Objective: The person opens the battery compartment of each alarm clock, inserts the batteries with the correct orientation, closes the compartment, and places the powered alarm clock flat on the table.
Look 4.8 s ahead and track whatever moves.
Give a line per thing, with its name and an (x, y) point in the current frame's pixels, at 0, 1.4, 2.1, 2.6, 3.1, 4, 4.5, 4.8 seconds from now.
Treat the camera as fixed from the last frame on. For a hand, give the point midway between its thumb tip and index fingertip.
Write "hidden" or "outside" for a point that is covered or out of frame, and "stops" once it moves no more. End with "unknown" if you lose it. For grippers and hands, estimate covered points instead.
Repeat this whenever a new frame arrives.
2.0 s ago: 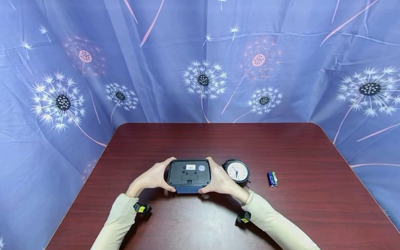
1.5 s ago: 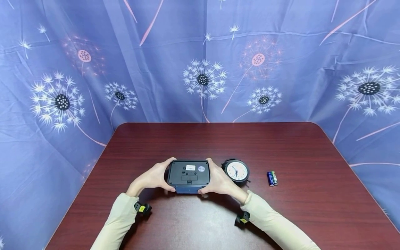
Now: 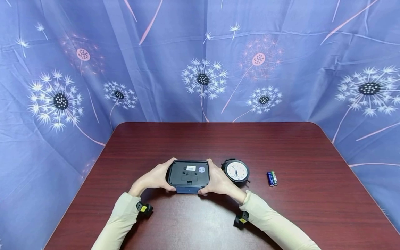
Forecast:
left hand: (181, 177) (179, 175) (188, 175) stops
right hand: (204, 176) (200, 170) (195, 177) (194, 177) (192, 179) (190, 182) (193, 183) (193, 184)

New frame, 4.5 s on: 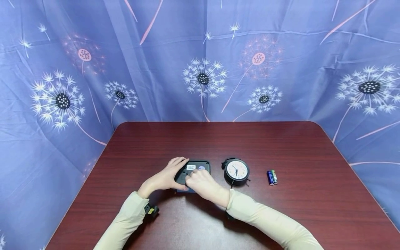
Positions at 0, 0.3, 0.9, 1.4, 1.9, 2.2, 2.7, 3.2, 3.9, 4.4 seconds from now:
black battery cover: (186, 179) (186, 178) (185, 178) (186, 177) (186, 175) (186, 173) (189, 173) (190, 177) (194, 197) (199, 207)
right hand: (193, 182) (194, 183) (192, 180) (192, 182) (192, 179) (193, 177) (197, 177) (198, 181) (200, 196) (204, 205)

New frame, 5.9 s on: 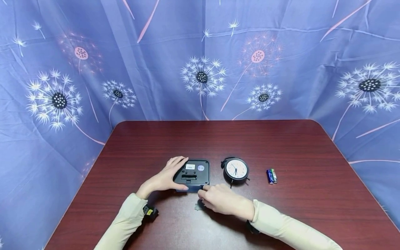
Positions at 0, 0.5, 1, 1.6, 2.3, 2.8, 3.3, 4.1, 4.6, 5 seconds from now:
right hand: (205, 200) (226, 174) (253, 162) (269, 167) (272, 171) (272, 171) (269, 174) (265, 167) (252, 162) (242, 161)

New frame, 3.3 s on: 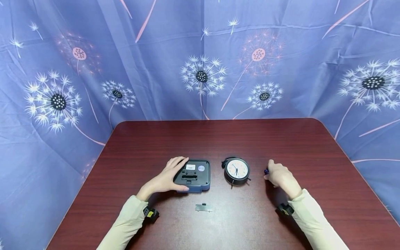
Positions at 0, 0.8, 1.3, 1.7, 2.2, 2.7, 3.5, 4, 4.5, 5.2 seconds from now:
green battery: hidden hidden hidden hidden (223, 165) (207, 169) (195, 176) (191, 177) stops
blue battery: (266, 172) hidden hidden hidden hidden (255, 181) stops
right hand: (271, 174) (266, 167) (253, 162) (243, 161) (225, 165) (208, 169) (196, 175) (194, 176) (197, 177) (198, 179)

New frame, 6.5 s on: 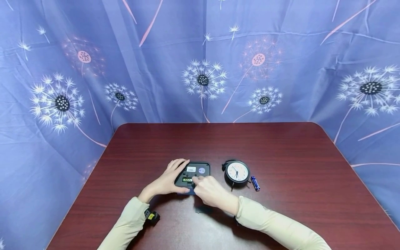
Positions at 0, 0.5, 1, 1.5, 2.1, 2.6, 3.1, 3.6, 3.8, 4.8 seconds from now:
black battery cover: (203, 210) (203, 210) (203, 210) (203, 210) (199, 209) (199, 209) (198, 210) (195, 199) (194, 193) (188, 179)
right hand: (203, 191) (200, 190) (194, 192) (197, 202) (203, 210) (204, 211) (201, 213) (197, 198) (198, 192) (192, 182)

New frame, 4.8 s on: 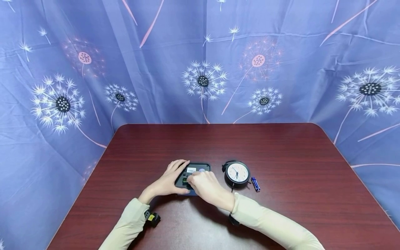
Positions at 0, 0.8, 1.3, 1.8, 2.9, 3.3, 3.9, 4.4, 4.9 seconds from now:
left hand: (191, 176) (191, 176) (191, 176) (191, 175) (191, 176) (191, 176) (181, 175) stops
right hand: (192, 183) (191, 183) (192, 181) (191, 171) (191, 172) (200, 178) (207, 176) stops

